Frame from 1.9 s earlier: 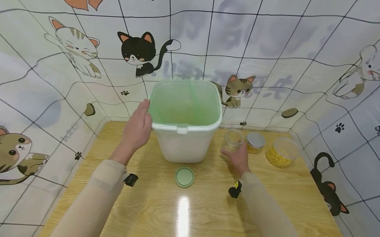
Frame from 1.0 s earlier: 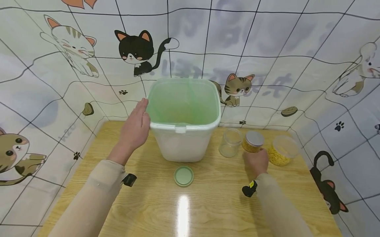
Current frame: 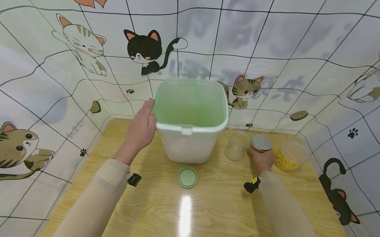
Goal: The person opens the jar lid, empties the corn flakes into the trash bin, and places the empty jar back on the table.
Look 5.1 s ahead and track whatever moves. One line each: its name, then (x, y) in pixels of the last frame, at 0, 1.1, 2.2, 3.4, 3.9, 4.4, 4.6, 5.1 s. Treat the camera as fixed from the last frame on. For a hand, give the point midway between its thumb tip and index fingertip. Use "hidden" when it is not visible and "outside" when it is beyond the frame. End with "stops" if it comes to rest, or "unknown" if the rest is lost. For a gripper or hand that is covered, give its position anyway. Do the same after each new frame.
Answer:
short clear plastic jar: (259, 148) (265, 155) (251, 168) (222, 177) (220, 180) (221, 184) stops
silver metal jar lid: (261, 143) (267, 149) (252, 163) (218, 172) (213, 175) (212, 180) stops
right hand: (259, 147) (267, 153) (255, 168) (221, 176) (216, 179) (214, 182) stops

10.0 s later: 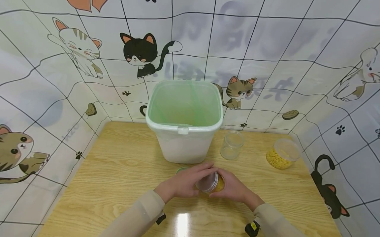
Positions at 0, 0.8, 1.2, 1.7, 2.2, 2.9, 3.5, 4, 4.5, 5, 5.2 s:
silver metal jar lid: (207, 180) (207, 178) (208, 181) (208, 179) (207, 181) (208, 179) (201, 178) (188, 176) (172, 173) (163, 173) (164, 173)
left hand: (211, 181) (212, 176) (214, 183) (215, 178) (215, 183) (215, 179) (209, 178) (194, 176) (176, 172) (168, 171) (169, 171)
right hand: (210, 181) (211, 180) (211, 182) (211, 180) (212, 183) (213, 181) (216, 182) (218, 182) stops

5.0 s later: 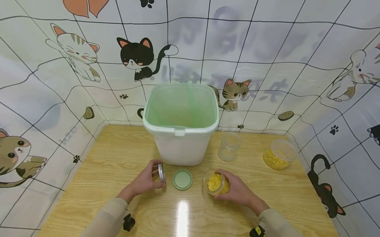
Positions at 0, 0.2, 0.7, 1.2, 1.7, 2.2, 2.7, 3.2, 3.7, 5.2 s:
short clear plastic jar: (216, 183) (216, 183) (216, 183) (217, 182) (218, 178) (227, 162) (235, 140) (241, 121) (237, 103) (214, 90)
left hand: (166, 173) (166, 173) (163, 176) (162, 179) (159, 171) (146, 138) (143, 115) unknown
right hand: (217, 183) (217, 183) (217, 183) (218, 183) (220, 179) (227, 163) (236, 142) (241, 122) (238, 107) (217, 90)

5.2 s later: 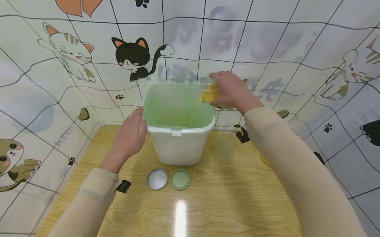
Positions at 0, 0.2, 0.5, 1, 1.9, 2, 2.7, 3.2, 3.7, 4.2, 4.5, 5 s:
short clear plastic jar: (210, 90) (209, 90) (209, 90) (206, 91) (206, 91) (205, 91) (204, 90) (203, 89) (201, 86) (205, 87) (210, 86) (222, 87)
right hand: (213, 90) (212, 89) (212, 89) (211, 90) (210, 90) (210, 90) (210, 86) (209, 84) (209, 80) (211, 80) (214, 82) (226, 87)

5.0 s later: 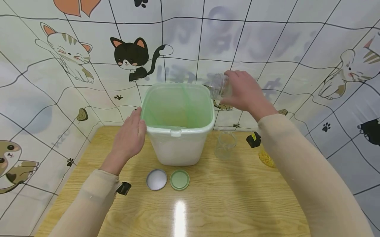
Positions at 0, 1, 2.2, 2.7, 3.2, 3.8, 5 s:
short clear plastic jar: (221, 87) (245, 113) (247, 146) (247, 153) (243, 154) (242, 150) (241, 150)
right hand: (225, 87) (247, 116) (249, 147) (250, 153) (248, 153) (247, 153) (272, 169)

